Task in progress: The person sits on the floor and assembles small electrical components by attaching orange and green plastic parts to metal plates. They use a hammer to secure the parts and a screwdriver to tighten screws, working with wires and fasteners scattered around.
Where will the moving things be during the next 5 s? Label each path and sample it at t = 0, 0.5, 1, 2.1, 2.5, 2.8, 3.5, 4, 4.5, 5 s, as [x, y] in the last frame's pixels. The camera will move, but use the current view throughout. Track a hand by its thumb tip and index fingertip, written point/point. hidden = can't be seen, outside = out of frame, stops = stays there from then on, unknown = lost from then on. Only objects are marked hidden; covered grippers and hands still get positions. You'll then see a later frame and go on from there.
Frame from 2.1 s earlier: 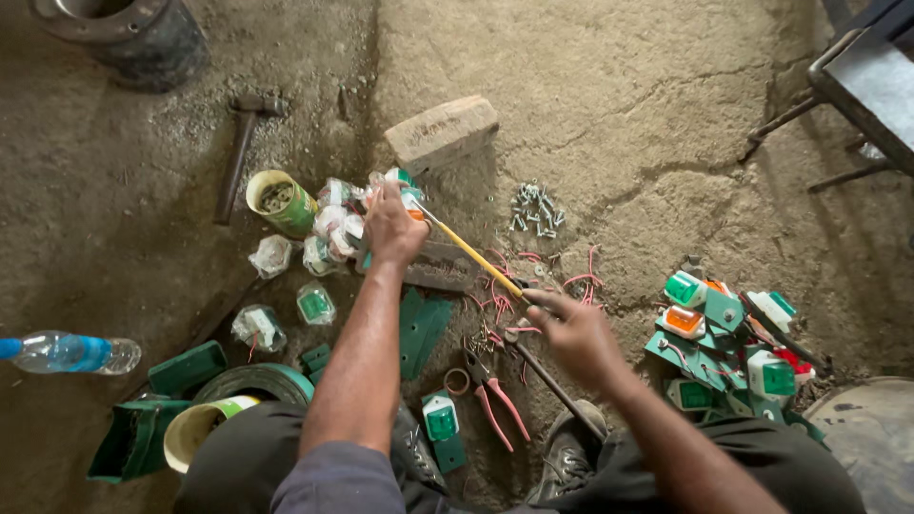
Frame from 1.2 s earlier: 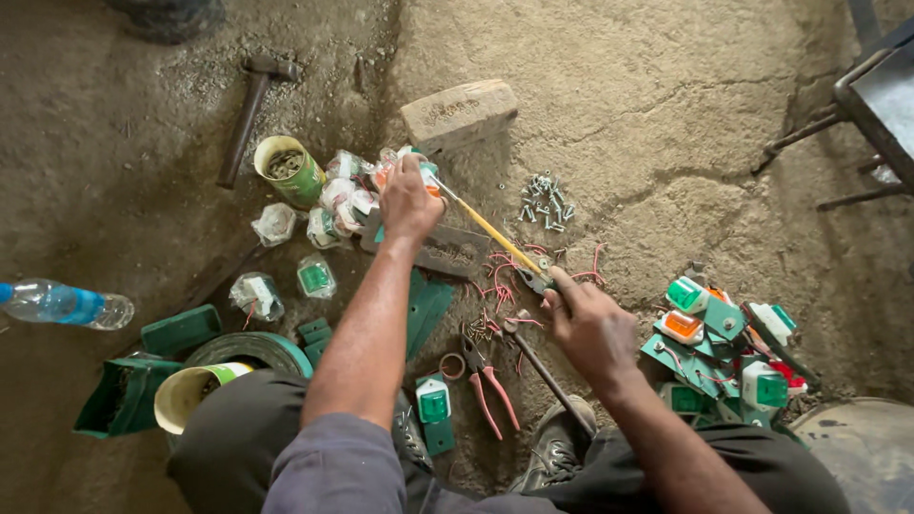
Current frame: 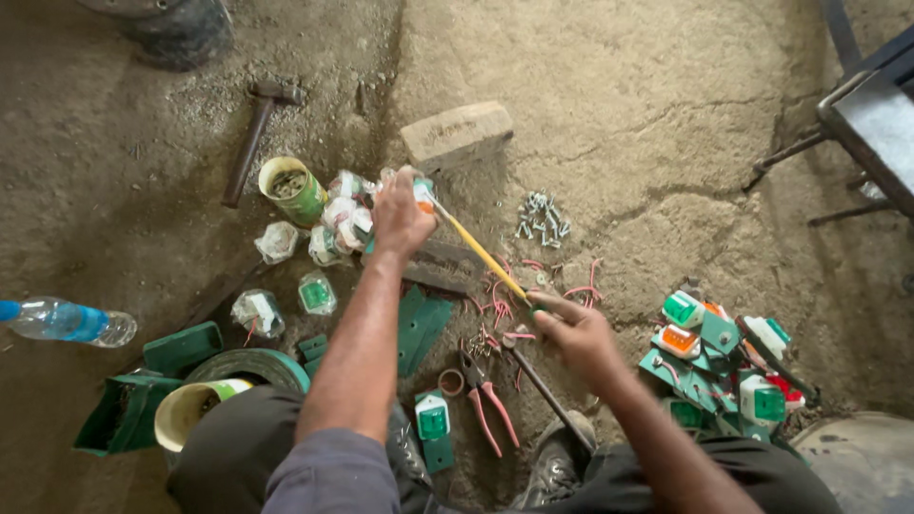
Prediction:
yellow-shafted screwdriver with green handle: [500, 273] [505, 269] [505, 274] [654, 241] [633, 207] [643, 205] [663, 206] [518, 265] [512, 274] [511, 273]
orange light on green mounting strip: [421, 198] [422, 196] [421, 197] [575, 241] [570, 283] [574, 286] [578, 271] [439, 202] [431, 191] [427, 189]
left hand: [427, 210]/[418, 177] [428, 204]/[414, 173] [433, 205]/[412, 173] [550, 217]/[543, 209] [589, 276]/[591, 219] [584, 277]/[566, 236] [570, 309]/[578, 263] [459, 217]/[424, 183] [445, 213]/[425, 179] [445, 212]/[423, 177]
right hand: [540, 317]/[531, 299] [536, 313]/[533, 291] [534, 311]/[534, 287] [602, 267]/[607, 265] [608, 272]/[616, 260] [614, 270]/[624, 261] [617, 264]/[629, 251] [548, 326]/[556, 300] [547, 331]/[551, 301] [548, 334]/[555, 308]

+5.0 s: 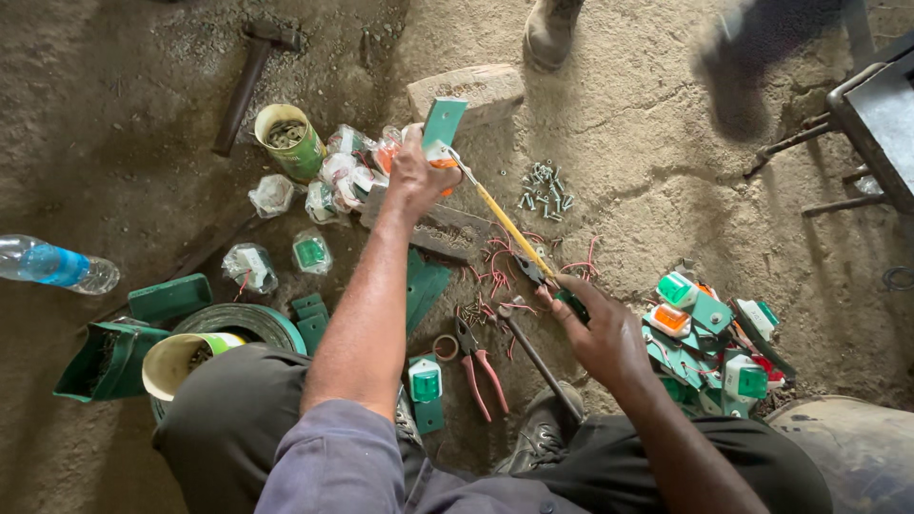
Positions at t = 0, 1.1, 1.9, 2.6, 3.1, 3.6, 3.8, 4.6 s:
right hand: [556, 308]/[564, 282] [573, 295]/[585, 271] [560, 295]/[539, 305] [563, 286]/[566, 288] [563, 289]/[545, 316] [559, 284]/[539, 316] [553, 294]/[571, 288] [549, 298]/[545, 304]

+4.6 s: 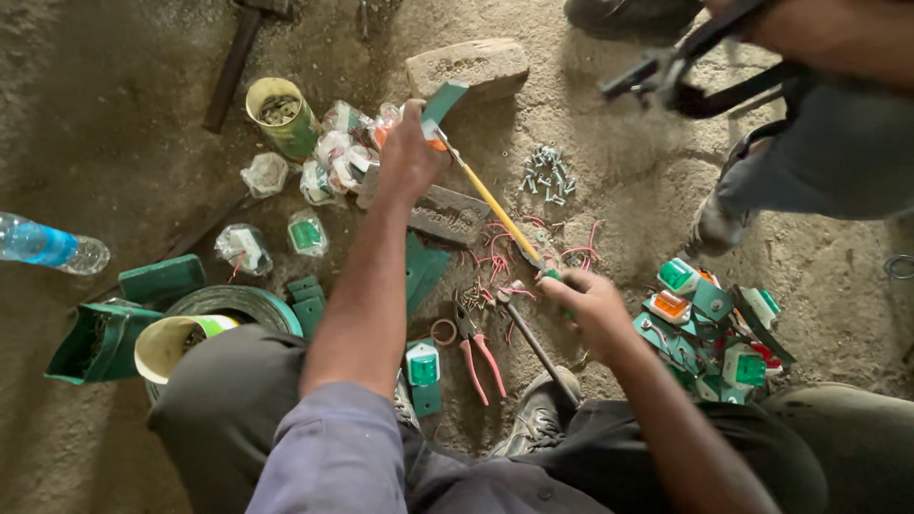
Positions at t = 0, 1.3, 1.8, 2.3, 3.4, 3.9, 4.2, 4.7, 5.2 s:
orange light on green mounting strip: [434, 121] [436, 138] stops
left hand: [442, 150]/[422, 108] [422, 156]/[431, 118] [435, 161]/[428, 122] [433, 170]/[431, 130] [441, 171]/[430, 122] [443, 170]/[434, 124] [439, 165]/[423, 118] stops

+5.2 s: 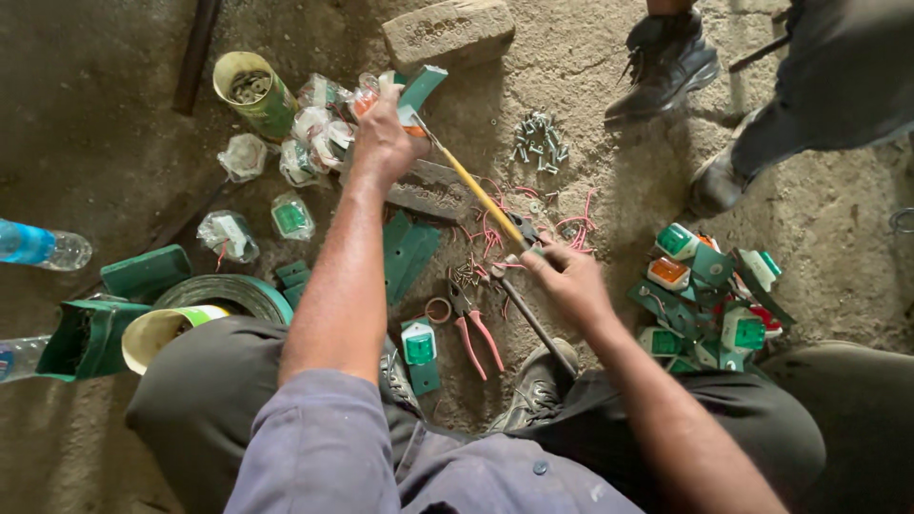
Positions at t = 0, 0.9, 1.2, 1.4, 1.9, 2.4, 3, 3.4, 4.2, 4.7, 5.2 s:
yellow-shafted screwdriver with green handle: [503, 220] [501, 221] [511, 202] [506, 219] [506, 215] [505, 213] stops
orange light on green mounting strip: [411, 106] [410, 102] [408, 100] [411, 100] [414, 99] [411, 100] [406, 91] [411, 101] [395, 96] [400, 97] [399, 103]
left hand: [419, 138]/[400, 85] [412, 129]/[405, 85] [416, 128]/[402, 94] [415, 130]/[402, 85] [414, 129]/[403, 82] [411, 125]/[406, 85] [422, 127]/[399, 82] [415, 127]/[403, 84] [408, 119]/[391, 80] [422, 120]/[403, 79] [407, 132]/[399, 88]
right hand: [530, 256]/[526, 265] [541, 243]/[523, 277] [537, 248]/[545, 253] [545, 241]/[524, 271] [542, 240]/[521, 270] [543, 239]/[523, 271] [534, 248]/[524, 264] [537, 244]/[528, 252] [537, 249]/[521, 235] [528, 253]/[515, 240] [534, 242]/[514, 245]

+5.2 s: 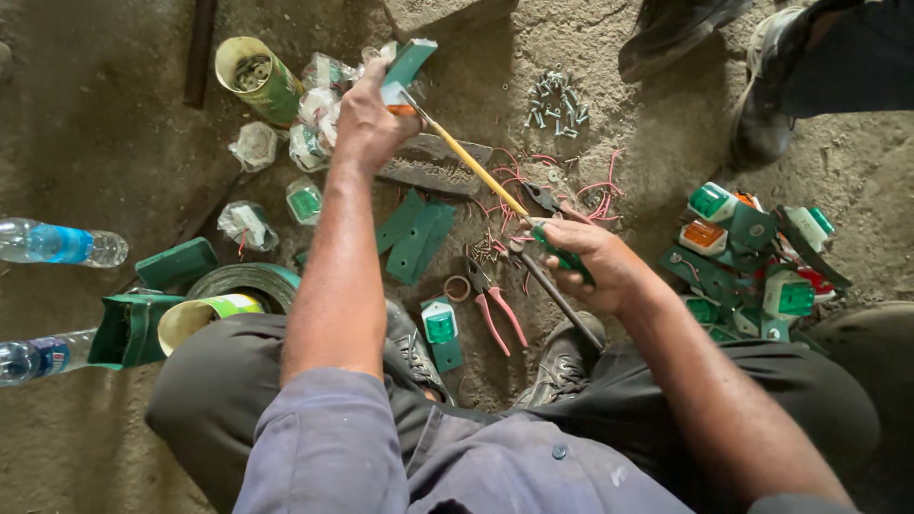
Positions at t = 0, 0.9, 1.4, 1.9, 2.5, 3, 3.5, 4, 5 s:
yellow-shafted screwdriver with green handle: [504, 196] [509, 191] [508, 188] [524, 172] [517, 183] [523, 214] [540, 263] [529, 248] [514, 258]
orange light on green mounting strip: [398, 86] [395, 89] [398, 89] [411, 80] [408, 80] [404, 113] [474, 259] [493, 302] [494, 308]
left hand: [408, 116]/[397, 70] [406, 117]/[396, 79] [413, 120]/[395, 88] [425, 106]/[399, 69] [423, 113]/[400, 80] [416, 146]/[389, 95] [485, 273]/[481, 261] [507, 320]/[498, 307] [286, 211]/[315, 215]
right hand: [542, 226]/[522, 230] [543, 228]/[542, 209] [538, 229]/[539, 203] [562, 223]/[555, 194] [545, 228]/[545, 199] [551, 246]/[549, 250] [543, 290]/[549, 287] [548, 277]/[552, 271] [490, 267]/[494, 267]

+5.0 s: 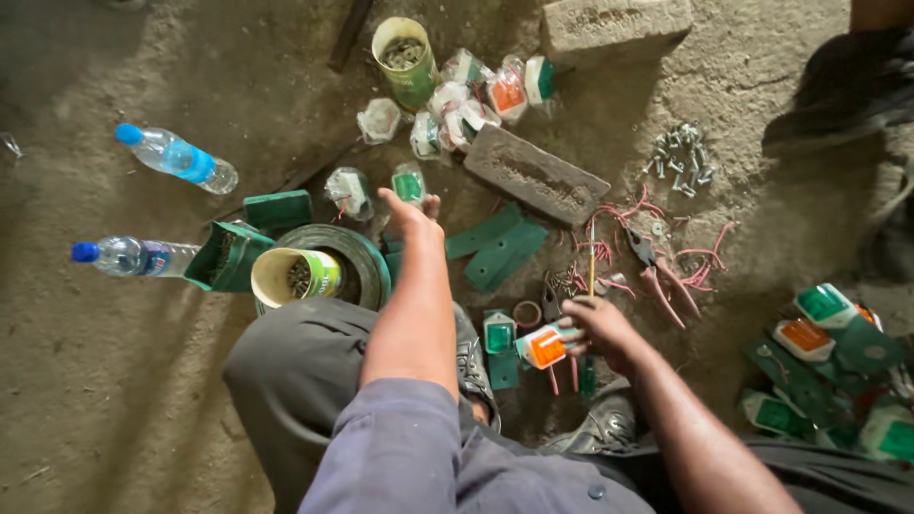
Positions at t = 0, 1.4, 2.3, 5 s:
orange light on green mounting strip: [551, 343] [548, 333] [577, 350] [577, 350]
orange light with white hexagonal base: [468, 121] [459, 106] [657, 201] [655, 335]
clear plastic wrapper: [468, 121] [459, 106] [646, 203] [631, 173]
left hand: [381, 186]/[403, 196] [452, 111]/[449, 108] [640, 148]/[631, 164] [636, 159]/[637, 167]
right hand: [566, 305]/[566, 303] [568, 317]/[572, 300] [701, 232]/[656, 201] [641, 335]/[646, 309]

